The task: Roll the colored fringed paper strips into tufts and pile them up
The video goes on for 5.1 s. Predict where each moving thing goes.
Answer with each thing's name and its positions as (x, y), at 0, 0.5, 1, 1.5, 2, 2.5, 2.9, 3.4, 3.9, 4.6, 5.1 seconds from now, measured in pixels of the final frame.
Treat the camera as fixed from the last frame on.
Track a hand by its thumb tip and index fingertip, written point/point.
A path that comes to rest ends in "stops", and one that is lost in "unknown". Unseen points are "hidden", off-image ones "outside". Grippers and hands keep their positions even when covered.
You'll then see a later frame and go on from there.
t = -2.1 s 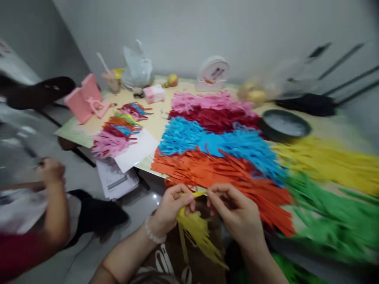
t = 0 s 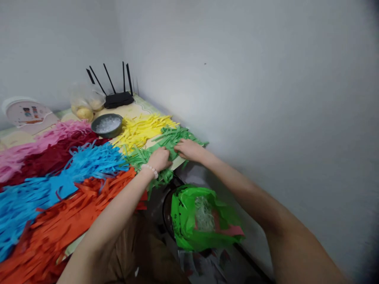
green fringed paper tuft: (169, 148) (170, 150) (170, 151) (171, 151) (167, 147) (110, 131) outside (38, 283) (54, 267) (56, 273) (54, 268)
left hand: (171, 163)/(169, 158) (172, 159)/(169, 157) (170, 158)/(169, 158) (168, 157)/(170, 157) (159, 144)/(160, 144) (73, 122)/(73, 125) outside outside outside outside outside
right hand: (179, 154)/(177, 154) (179, 152)/(178, 154) (179, 152)/(178, 154) (179, 152)/(178, 154) (172, 161)/(168, 160) (173, 159)/(168, 150) (168, 154)/(166, 160) outside outside outside outside

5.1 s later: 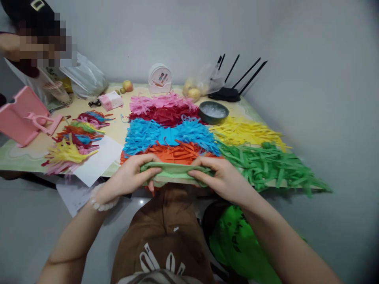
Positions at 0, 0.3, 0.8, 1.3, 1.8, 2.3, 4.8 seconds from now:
left hand: (163, 170)/(162, 174) (153, 170)/(158, 176) (162, 166)/(156, 166) (163, 166)/(163, 165) (163, 166)/(162, 171) (166, 167)/(163, 169) unknown
right hand: (189, 172)/(190, 176) (200, 173)/(196, 180) (196, 170)/(194, 167) (198, 170)/(192, 168) (198, 170)/(193, 174) (193, 170)/(193, 171) (193, 115)/(188, 117)

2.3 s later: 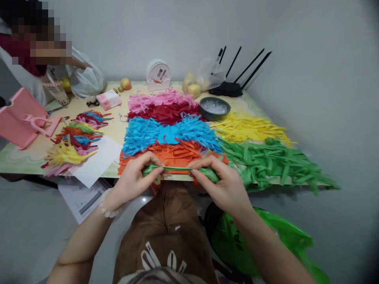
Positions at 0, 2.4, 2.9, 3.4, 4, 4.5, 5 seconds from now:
green fringed paper tuft: (176, 169) hidden hidden hidden (145, 189) (144, 192) (148, 192)
right hand: (192, 170)/(192, 172) (191, 113)/(187, 115) (201, 103)/(204, 101) (196, 100)/(198, 103) (154, 164)/(157, 162) (151, 171)/(155, 169) (153, 171)/(155, 167)

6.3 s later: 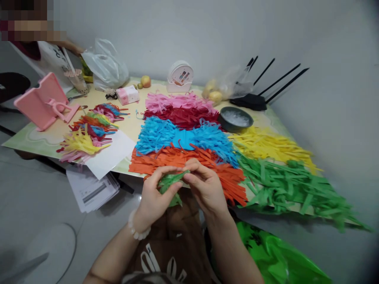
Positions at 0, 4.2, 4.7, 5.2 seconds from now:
green fringed paper tuft: (172, 185) (81, 153) stops
white string with needle: hidden outside (124, 249) (141, 217)

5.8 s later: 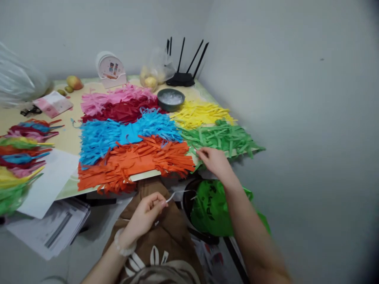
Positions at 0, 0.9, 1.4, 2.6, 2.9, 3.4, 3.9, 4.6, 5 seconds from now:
white string with needle: (172, 196) (145, 177) (132, 186) (129, 188) (125, 199) (112, 203) (107, 204) (97, 202) (61, 192)
orange fringed paper tuft: hidden outside outside outside outside outside outside outside (2, 173)
green fringed paper tuft: hidden (14, 153) (14, 153) (14, 153) (14, 153) (14, 153) (14, 153) (14, 153) (22, 159)
left hand: (167, 201)/(164, 209) (146, 177)/(148, 183) (132, 187)/(128, 197) (130, 188)/(135, 190) (50, 187)/(51, 176) (32, 182)/(32, 164) (40, 178)/(43, 166) outside outside/(1, 160)
right hand: (197, 155)/(195, 160) (142, 178)/(145, 180) (134, 174)/(137, 181) (124, 182)/(125, 186) (130, 175)/(136, 178) (115, 182)/(120, 189) (108, 186)/(116, 189) (92, 185)/(103, 188) (29, 159)/(40, 153)

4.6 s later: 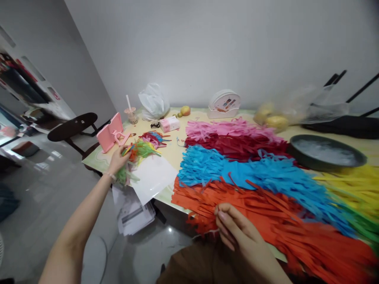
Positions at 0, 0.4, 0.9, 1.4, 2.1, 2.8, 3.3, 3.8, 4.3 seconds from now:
white string with needle: (213, 232) (208, 207) (207, 206) (211, 203) hidden hidden (329, 226) (309, 212) (346, 195)
bunch of multicolored paper tufts: (127, 164) (155, 177) (183, 202) (141, 155) (94, 171) hidden hidden outside (317, 225)
orange fringed paper tuft: (133, 155) (167, 163) (194, 175) (193, 179) (151, 190) (277, 219) (322, 215) hidden hidden
green fringed paper tuft: (144, 148) (148, 153) (153, 161) (160, 170) (152, 161) (155, 162) stops
left hand: (130, 152)/(130, 149) (170, 153)/(166, 153) (197, 178)/(189, 181) (140, 138)/(139, 136) (83, 154)/(85, 148) (266, 211)/(238, 204) (324, 220)/(281, 219) (287, 212)/(302, 213) (267, 193)/(270, 195)
right hand: (218, 211)/(215, 216) (200, 167)/(195, 161) (196, 173)/(201, 177) (213, 167)/(213, 169) (139, 167)/(141, 164) (291, 211)/(269, 199) (345, 240)/(311, 213) (316, 220)/(296, 195) outside

